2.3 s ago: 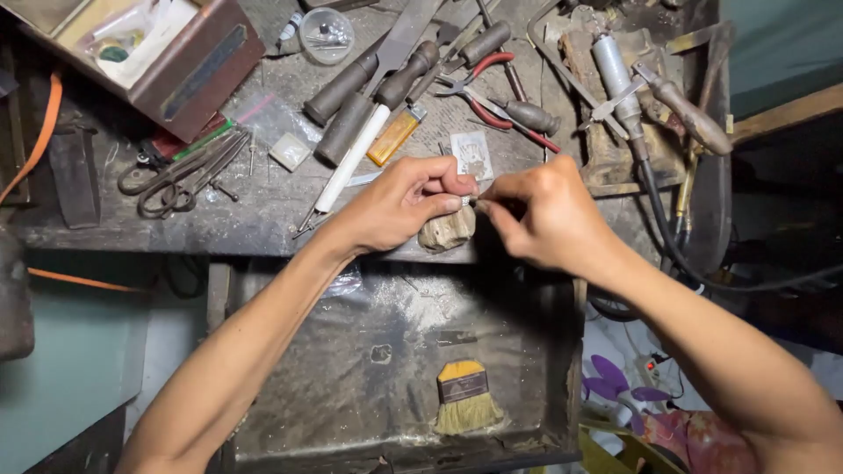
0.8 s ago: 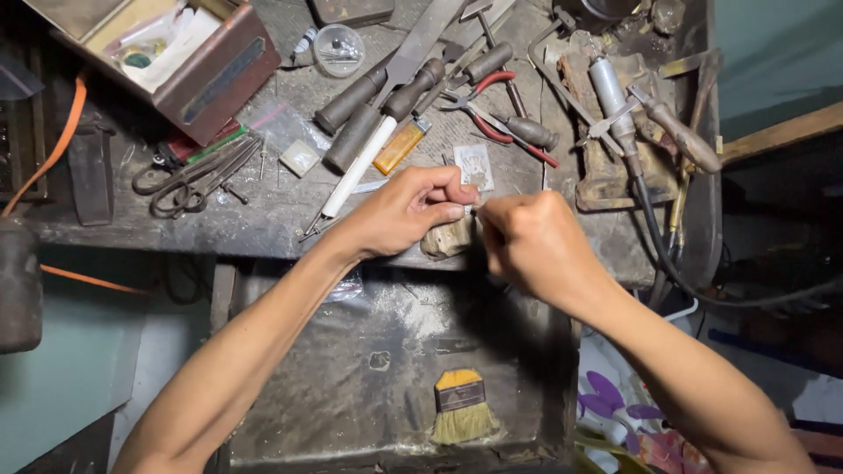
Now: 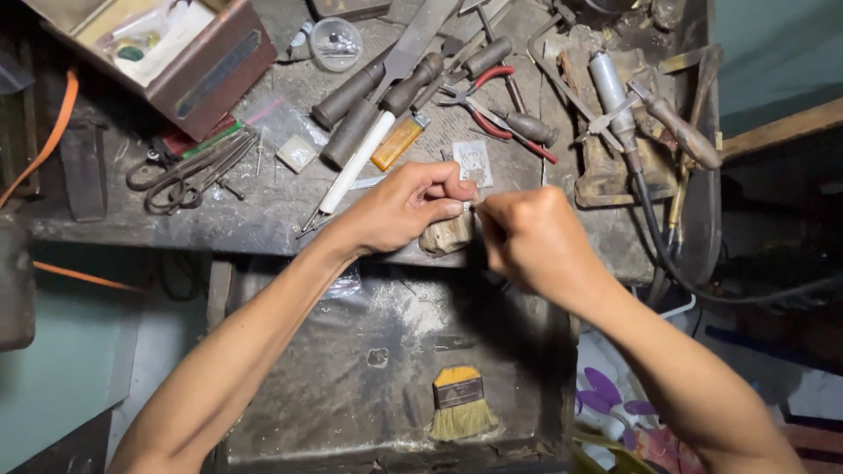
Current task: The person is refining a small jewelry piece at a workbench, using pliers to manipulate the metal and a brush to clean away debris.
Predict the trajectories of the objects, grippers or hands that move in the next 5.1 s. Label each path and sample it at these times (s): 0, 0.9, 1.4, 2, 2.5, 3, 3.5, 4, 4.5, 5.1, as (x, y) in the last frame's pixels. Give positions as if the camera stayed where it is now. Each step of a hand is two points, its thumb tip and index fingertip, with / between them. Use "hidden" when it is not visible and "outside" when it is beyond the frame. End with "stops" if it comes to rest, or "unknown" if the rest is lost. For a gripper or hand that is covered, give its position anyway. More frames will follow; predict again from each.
small silver ring: (468, 205) (466, 205) (468, 204) (463, 204) (465, 204) (464, 202) (457, 192) (450, 199) stops
graver with round brown wooden handle: hidden hidden hidden (515, 191) (505, 211) (507, 210) (528, 133) (489, 89) (525, 88) (525, 88)
left hand: (464, 205)/(468, 200) (462, 205)/(466, 200) (461, 205)/(466, 199) (460, 204)/(470, 195) (459, 203)/(469, 194) (459, 205)/(465, 191) (460, 206)/(458, 167) (457, 215)/(462, 188) stops
right hand: (498, 233)/(504, 245) (490, 242)/(501, 241) (494, 220)/(503, 228) (501, 193)/(492, 179) (481, 209)/(477, 206) (479, 208)/(476, 204) (525, 156)/(515, 104) (480, 79)/(466, 86) (523, 138)/(532, 146) (514, 209)/(514, 218)

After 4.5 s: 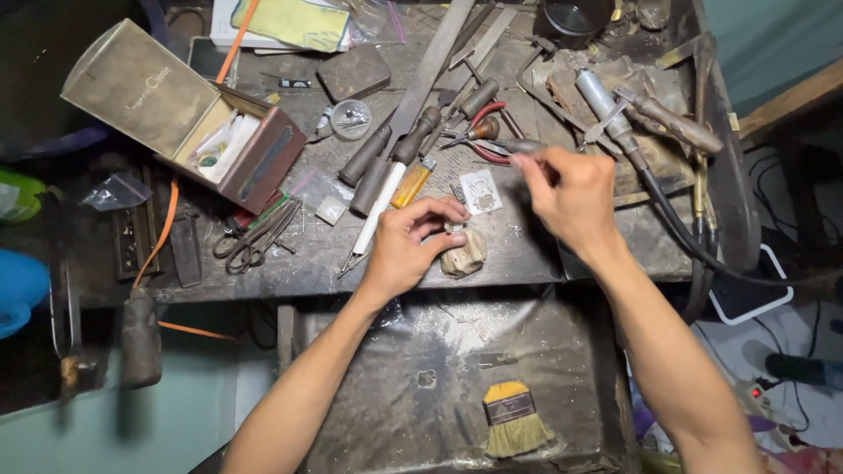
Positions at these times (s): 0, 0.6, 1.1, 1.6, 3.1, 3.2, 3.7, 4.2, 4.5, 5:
small silver ring: (454, 228) (456, 226) (462, 222) (466, 226) stops
graver with long gray-brown handle: (524, 147) (524, 147) (524, 145) (523, 224) (514, 249) stops
left hand: (468, 239)/(462, 220) (472, 238)/(464, 217) (474, 235)/(470, 212) (477, 240)/(471, 220) (469, 230)/(478, 217) stops
right hand: (514, 163)/(524, 168) (516, 225)/(517, 233) (525, 161)/(521, 140) (525, 237)/(511, 206) (496, 246)/(481, 232) stops

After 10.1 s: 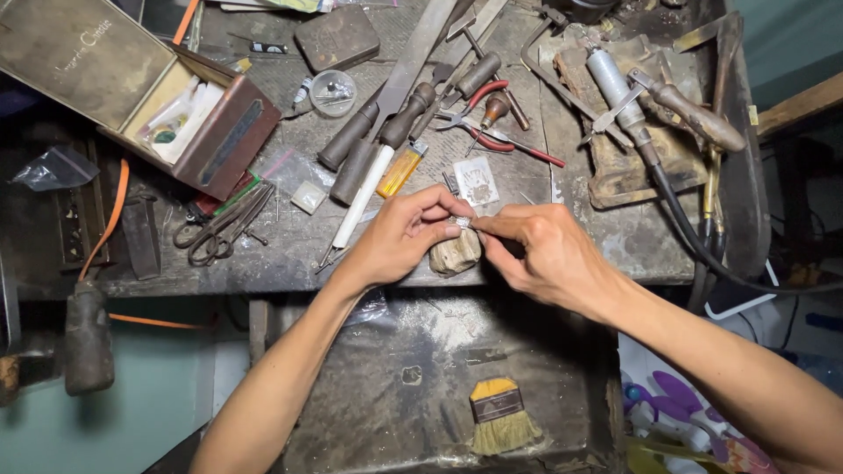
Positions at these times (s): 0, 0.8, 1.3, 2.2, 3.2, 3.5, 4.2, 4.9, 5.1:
graver with long gray-brown handle: (508, 245) (501, 244) (495, 248) (489, 236) (516, 222) (511, 241) (509, 241) (497, 240) (501, 230)
right hand: (486, 241)/(471, 234) (484, 241)/(482, 241) (486, 245)/(492, 243) (486, 235)/(505, 236) (491, 220)/(480, 206) (488, 236)/(475, 230) (485, 234)/(471, 229) (489, 238)/(496, 240) (487, 234)/(492, 238)

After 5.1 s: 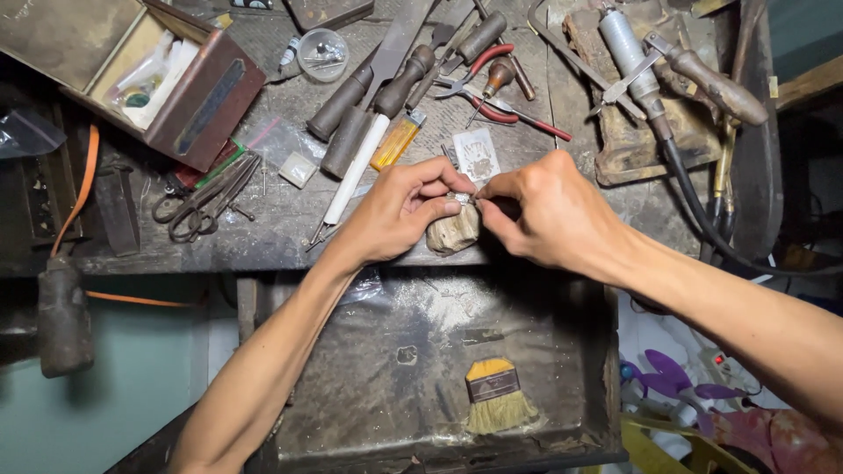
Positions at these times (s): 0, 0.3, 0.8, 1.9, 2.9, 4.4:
right hand: (488, 211)/(493, 215) (495, 212)/(510, 212) (499, 202)/(515, 194) (484, 212)/(471, 206) stops

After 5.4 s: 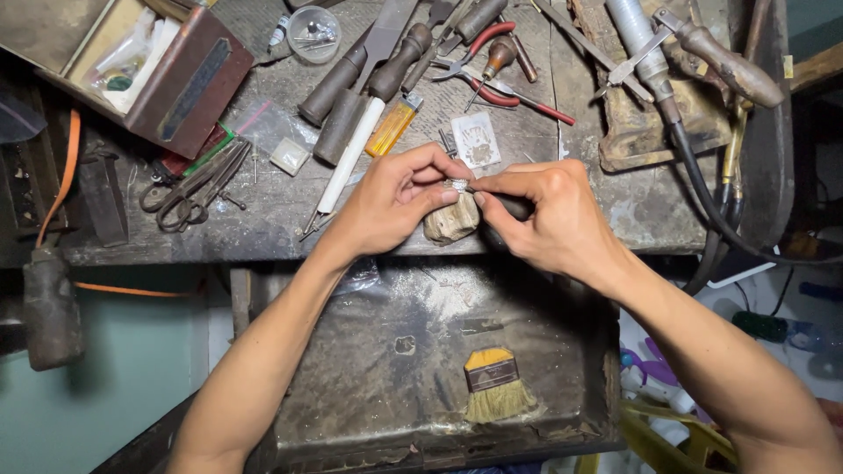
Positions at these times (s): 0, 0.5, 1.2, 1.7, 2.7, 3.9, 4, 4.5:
right hand: (482, 197)/(466, 190) (484, 197)/(469, 192) (481, 195)/(466, 190) (480, 196)/(467, 192) (487, 197)/(474, 189) (486, 203)/(481, 201) (488, 204)/(487, 205) (493, 210)/(506, 216)

